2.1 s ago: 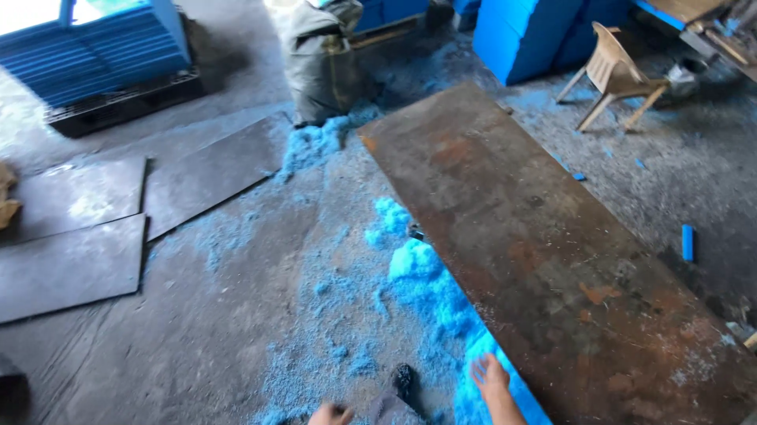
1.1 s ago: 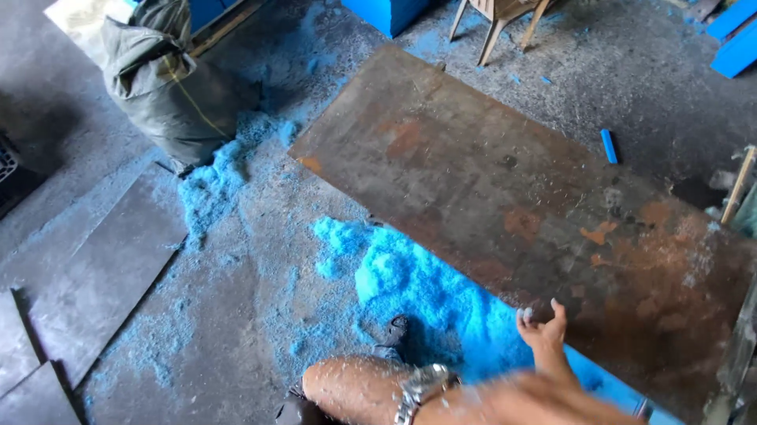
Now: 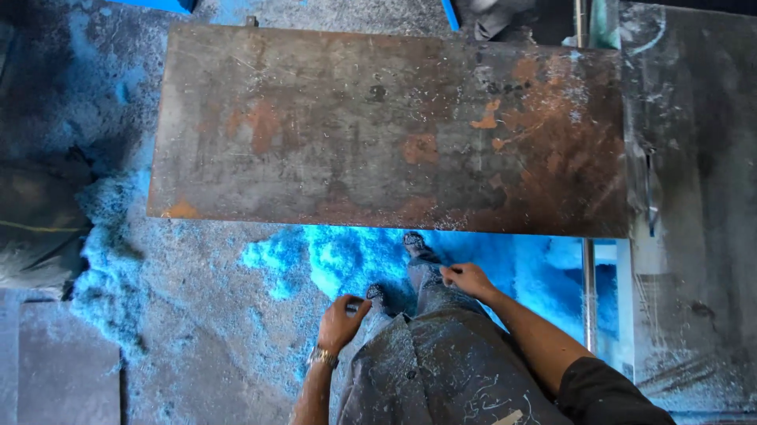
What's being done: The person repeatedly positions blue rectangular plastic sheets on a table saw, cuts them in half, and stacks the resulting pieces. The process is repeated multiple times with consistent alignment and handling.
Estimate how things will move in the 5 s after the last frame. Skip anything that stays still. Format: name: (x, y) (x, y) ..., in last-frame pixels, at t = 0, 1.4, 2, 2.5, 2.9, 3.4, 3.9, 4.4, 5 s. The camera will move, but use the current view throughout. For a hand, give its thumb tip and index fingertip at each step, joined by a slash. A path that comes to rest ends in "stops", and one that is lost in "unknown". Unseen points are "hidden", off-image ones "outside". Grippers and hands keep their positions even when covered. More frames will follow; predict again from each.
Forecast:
stack of blue plastic sheets: hidden (329, 131) outside (581, 390) (689, 399) outside outside outside outside
left hand: (370, 303)/(361, 304) (368, 228)/(344, 229) outside (642, 329)/(635, 332) (672, 309)/(675, 310) outside/(756, 366) outside outside outside
right hand: (443, 270)/(447, 280) (379, 104)/(366, 116) (322, 335)/(331, 342) outside outside outside outside outside outside

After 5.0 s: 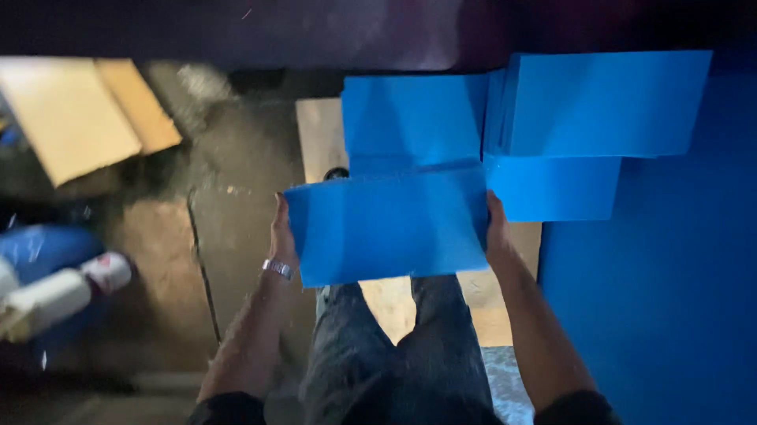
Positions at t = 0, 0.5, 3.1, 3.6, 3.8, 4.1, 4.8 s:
stack of blue plastic sheets: (388, 227) (403, 71) hidden hidden hidden hidden hidden
left hand: (278, 188)/(293, 195) (297, 45)/(304, 57) unknown
right hand: (493, 193)/(483, 185) (487, 69)/(506, 79) outside outside outside outside outside

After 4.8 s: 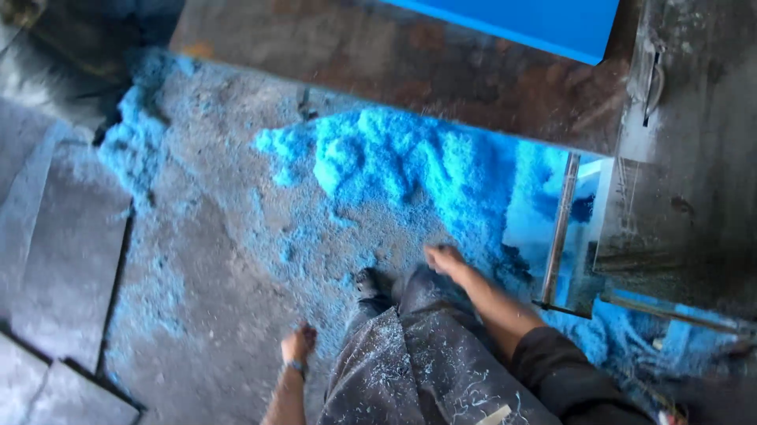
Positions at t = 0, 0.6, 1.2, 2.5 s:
long blue plastic sheet: (515, 19) (515, 19) (515, 19) (423, 76)
rusty metal sliding saw table: (408, 50) (388, 64) (420, 68) (395, 14)
left hand: (312, 326)/(317, 327) (334, 144)/(337, 149) (323, 48)/(320, 56) unknown
right hand: (424, 247)/(428, 260) (456, 152)/(442, 167) (493, 140)/(481, 153) (465, 45)/(488, 17)

